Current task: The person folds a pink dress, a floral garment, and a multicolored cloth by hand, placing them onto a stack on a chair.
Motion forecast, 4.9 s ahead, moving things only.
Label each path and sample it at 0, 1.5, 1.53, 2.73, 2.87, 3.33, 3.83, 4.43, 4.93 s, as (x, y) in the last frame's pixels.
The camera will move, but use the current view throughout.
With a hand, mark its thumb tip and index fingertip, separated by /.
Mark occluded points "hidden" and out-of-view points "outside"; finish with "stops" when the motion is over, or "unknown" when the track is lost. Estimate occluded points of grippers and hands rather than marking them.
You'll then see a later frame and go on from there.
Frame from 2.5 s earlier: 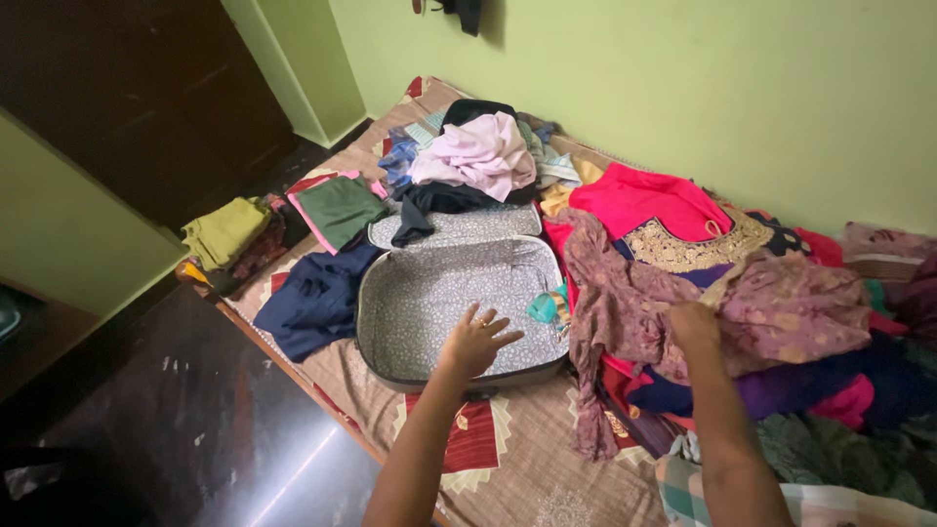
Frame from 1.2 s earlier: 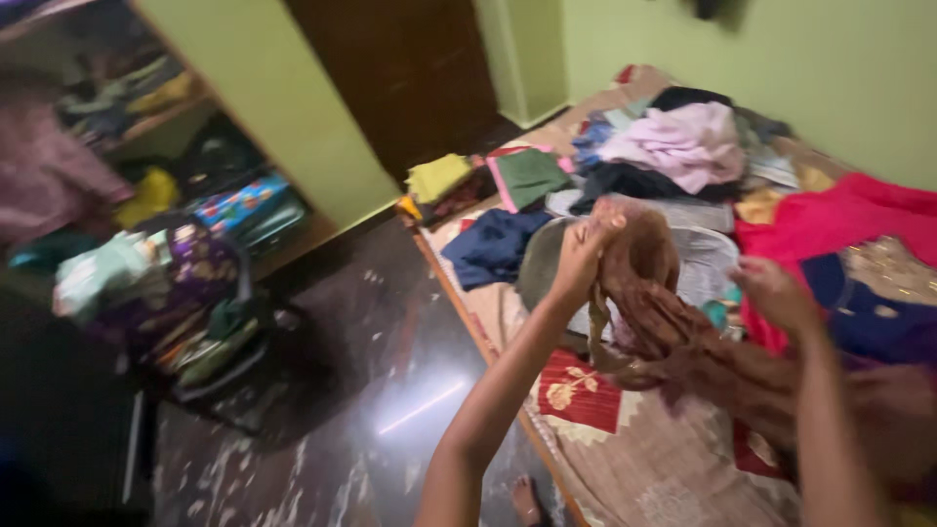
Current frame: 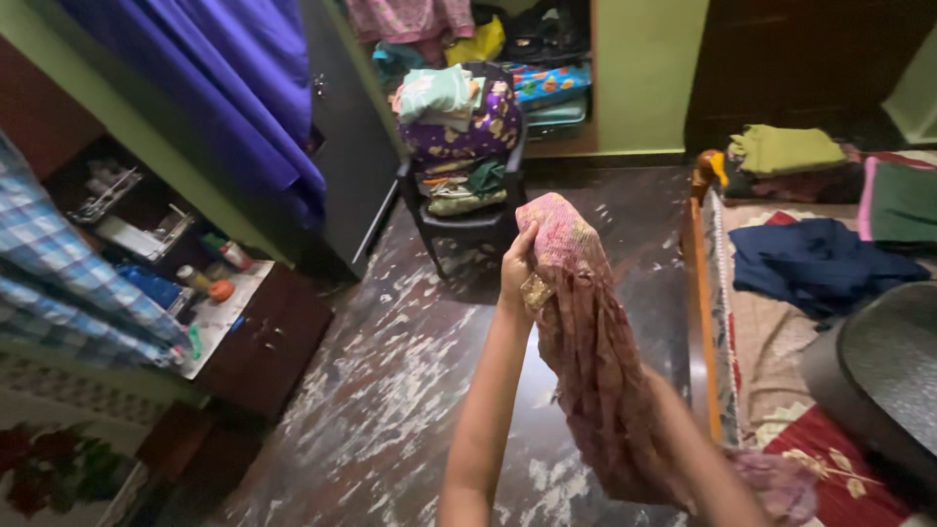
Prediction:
pink floral dress: (600, 359) (637, 251) (639, 251) (665, 260) (661, 264) (628, 278) (604, 289) (637, 286) (629, 290)
left hand: (533, 224)/(553, 213) (534, 230)/(535, 218) (536, 227)/(537, 214) (664, 203)/(665, 221) (641, 209)/(657, 216) (591, 231)/(599, 247) (585, 234)/(595, 245) (606, 231)/(614, 247) (609, 239)/(611, 252)
right hand: (617, 319)/(600, 320) (707, 181)/(700, 168) (711, 178)/(703, 166) (675, 199)/(655, 188) (678, 196)/(656, 182) (785, 110)/(763, 100) (757, 167)/(748, 166) (626, 223)/(624, 216) (630, 215)/(631, 210)

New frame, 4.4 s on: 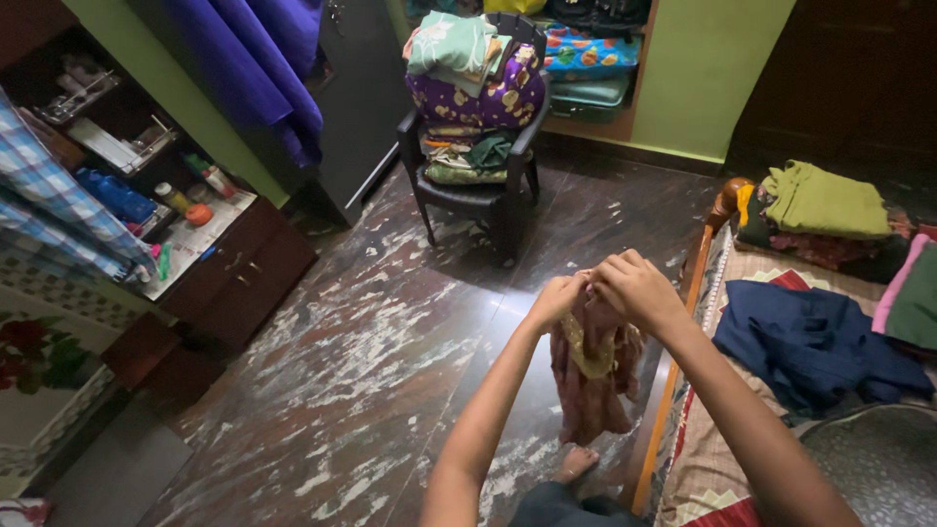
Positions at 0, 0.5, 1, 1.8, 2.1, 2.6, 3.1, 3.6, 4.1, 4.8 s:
pink floral dress: (596, 359) (588, 356) (573, 351) (515, 271) (468, 215) (423, 138) (419, 108) (402, 74) (388, 57) (394, 57)
left hand: (583, 275)/(591, 293) (588, 282)/(588, 295) (559, 263)/(579, 272) (500, 205)/(510, 212) (469, 162)/(463, 169) (423, 94)/(426, 94) (402, 63)/(403, 70) (399, 34)/(402, 46) (394, 30)/(393, 39) (400, 5)/(403, 15)
right hand: (597, 289)/(597, 279) (606, 277)/(610, 269) (581, 283)/(604, 268) (514, 195)/(523, 186) (463, 145)/(465, 139) (431, 88)/(432, 87) (420, 53)/(413, 59) (401, 14)/(399, 9) outside outside/(425, 20)

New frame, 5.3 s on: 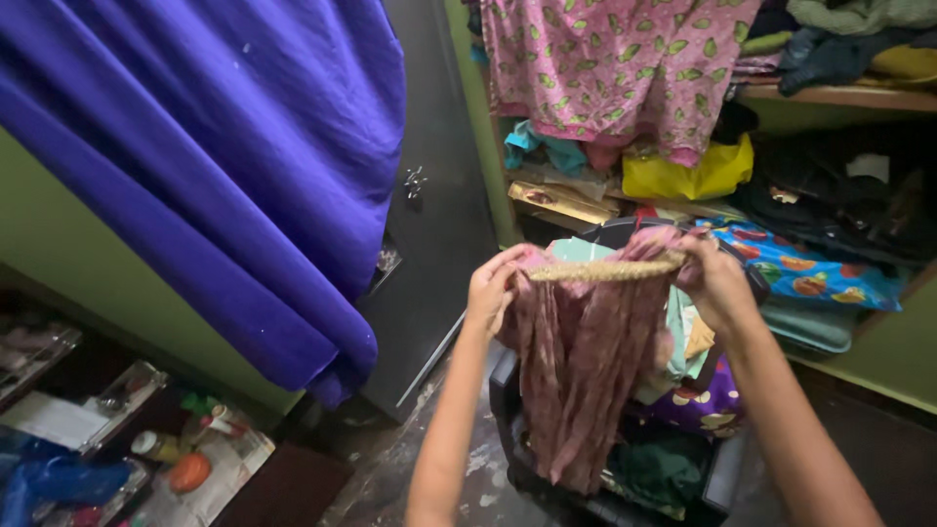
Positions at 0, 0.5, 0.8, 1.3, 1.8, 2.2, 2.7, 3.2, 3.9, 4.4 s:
pink floral dress: (583, 351) (592, 343) (591, 342) (587, 357) (569, 373) (549, 373) (600, 347) (610, 338) (619, 366) (618, 353)
left hand: (515, 262)/(525, 248) (529, 262)/(495, 225) (507, 296)/(492, 240) (503, 265)/(511, 267) (513, 277)/(528, 292) (516, 282)/(529, 293) (495, 280)/(503, 259) (500, 199)/(514, 181) (544, 251)/(557, 243) (515, 298)/(521, 258)
right hand: (686, 242)/(678, 247) (659, 249)/(663, 236) (688, 249)/(689, 229) (685, 252)/(672, 237) (622, 318)/(652, 291) (570, 361)/(599, 324) (709, 234)/(698, 197) (715, 235)/(697, 228) (610, 309)/(639, 284) (737, 227)/(734, 209)

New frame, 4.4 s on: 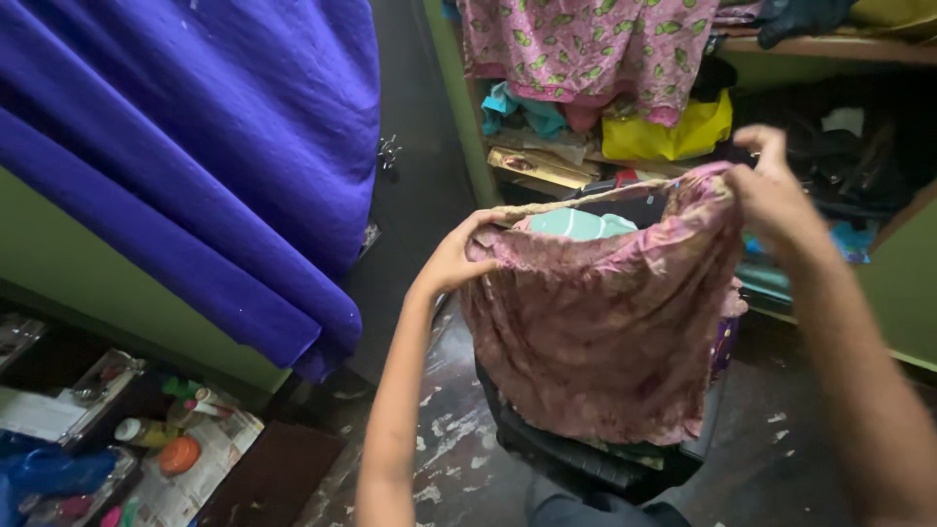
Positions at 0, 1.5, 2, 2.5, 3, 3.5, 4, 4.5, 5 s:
pink floral dress: (603, 315) (675, 49) (630, 261) (627, 240) (627, 240) (671, 233) outside outside (865, 334)
right hand: (722, 183)/(720, 164) (844, 96)/(817, 61) (719, 336)/(695, 323) (644, 256)/(624, 241) (646, 269)/(607, 236) (730, 229)/(696, 190) outside outside outside

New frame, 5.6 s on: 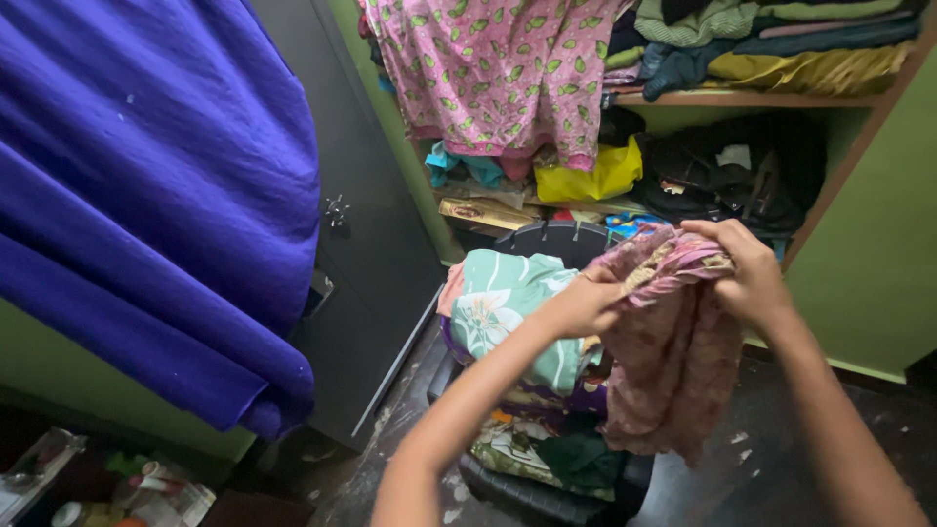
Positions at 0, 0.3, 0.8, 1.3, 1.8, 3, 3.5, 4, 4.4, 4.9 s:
pink floral dress: (671, 337) (663, 327) (662, 343) (645, 317) (650, 319) (512, 278) (529, 288) (534, 284) (505, 267) (531, 284)
left hand: (617, 313)/(631, 289) (624, 296)/(617, 212) (625, 292)/(685, 272) (628, 245)/(649, 234) (663, 250)/(638, 213) (408, 258)/(394, 234) (517, 309)/(517, 287) (526, 307)/(524, 277) (483, 296)/(487, 273) (439, 282)/(438, 257)
right hand: (713, 269)/(685, 222) (706, 255)/(681, 210) (743, 278)/(721, 255) (669, 289)/(696, 252) (578, 309)/(660, 271) (569, 327)/(553, 292) (508, 273)/(511, 264) (468, 276)/(470, 272) (508, 181)/(503, 188) (490, 264)/(494, 272)

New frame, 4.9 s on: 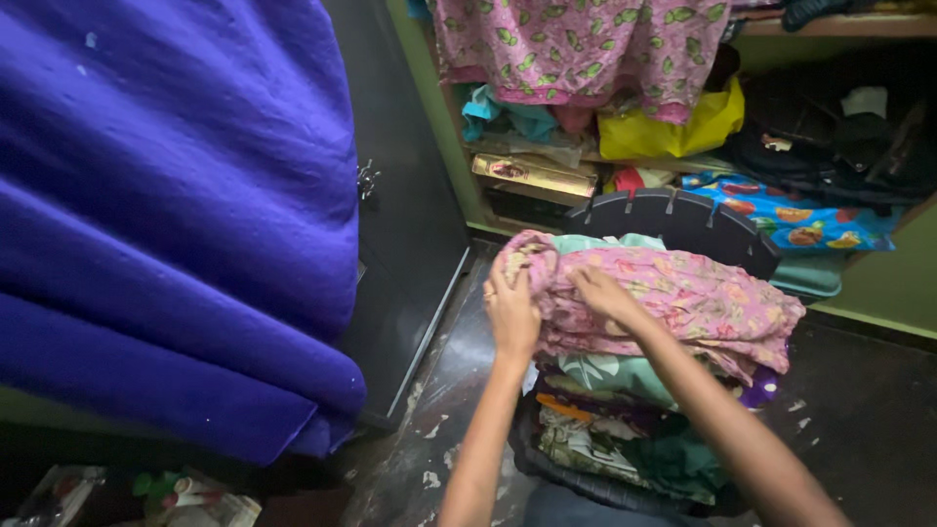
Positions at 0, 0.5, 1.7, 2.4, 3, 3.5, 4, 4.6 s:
pink floral dress: (651, 300) (651, 305) (681, 299) (769, 200) (561, 301) (615, 331) (794, 473) outside
left hand: (527, 300)/(525, 267) (613, 322)/(599, 282) (612, 283)/(609, 273) (613, 265)/(635, 265) (506, 284)/(527, 268) (568, 316)/(593, 303) (729, 414)/(765, 405) outside
right hand: (582, 265)/(582, 272) (601, 273)/(629, 250) (619, 355)/(649, 282) (797, 217)/(789, 224) (607, 278)/(591, 277) (677, 317)/(675, 325) outside/(886, 468) outside

